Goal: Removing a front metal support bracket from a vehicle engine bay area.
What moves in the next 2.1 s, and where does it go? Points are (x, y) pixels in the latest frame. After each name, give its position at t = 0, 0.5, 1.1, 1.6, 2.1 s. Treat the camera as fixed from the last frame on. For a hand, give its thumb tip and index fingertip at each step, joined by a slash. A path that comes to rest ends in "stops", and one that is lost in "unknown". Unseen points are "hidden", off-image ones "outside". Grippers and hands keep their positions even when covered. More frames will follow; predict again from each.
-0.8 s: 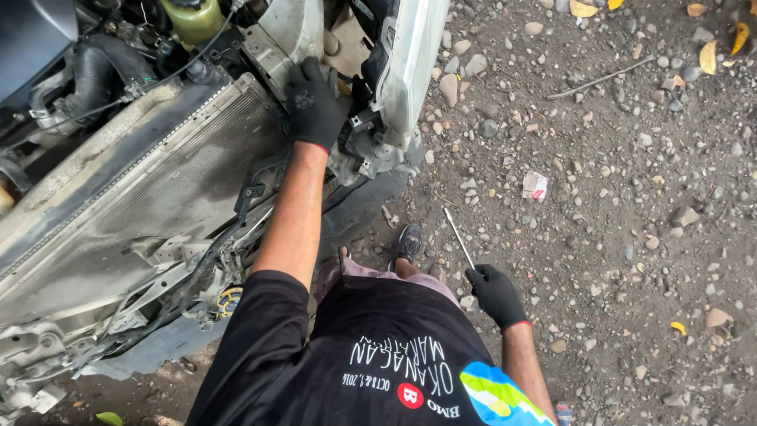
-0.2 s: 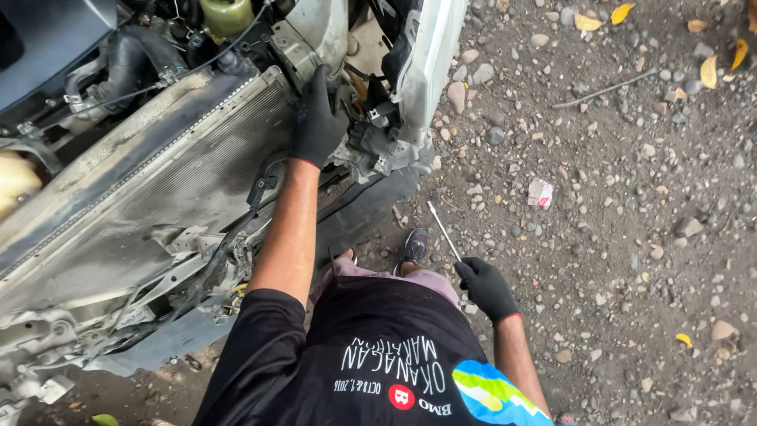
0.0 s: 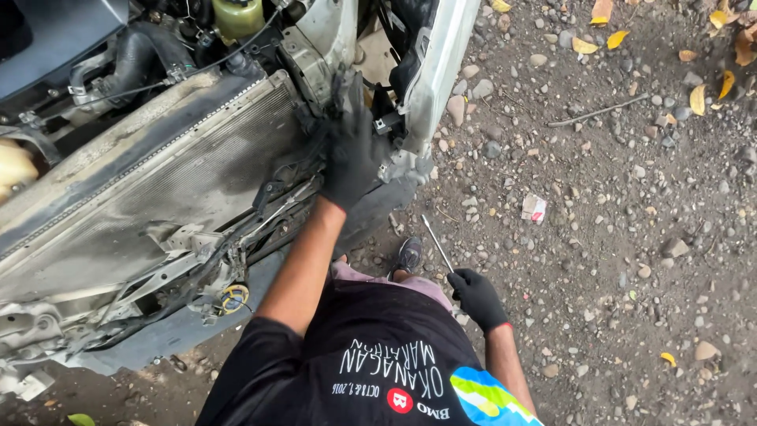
metal screwdriver: (440, 247) (469, 269) (453, 282) (454, 262) (457, 261)
black ribbed plastic bracket: hidden hidden (396, 201) (348, 214) (328, 262)
left hand: (378, 144)/(370, 121) (394, 163)/(383, 145) (386, 229)/(392, 194) (311, 221)/(344, 190) (310, 262)/(319, 245)
right hand: (451, 275)/(451, 277) (475, 294)/(479, 299) (461, 306)/(460, 310) (461, 285)/(465, 286) (474, 272)/(475, 274)

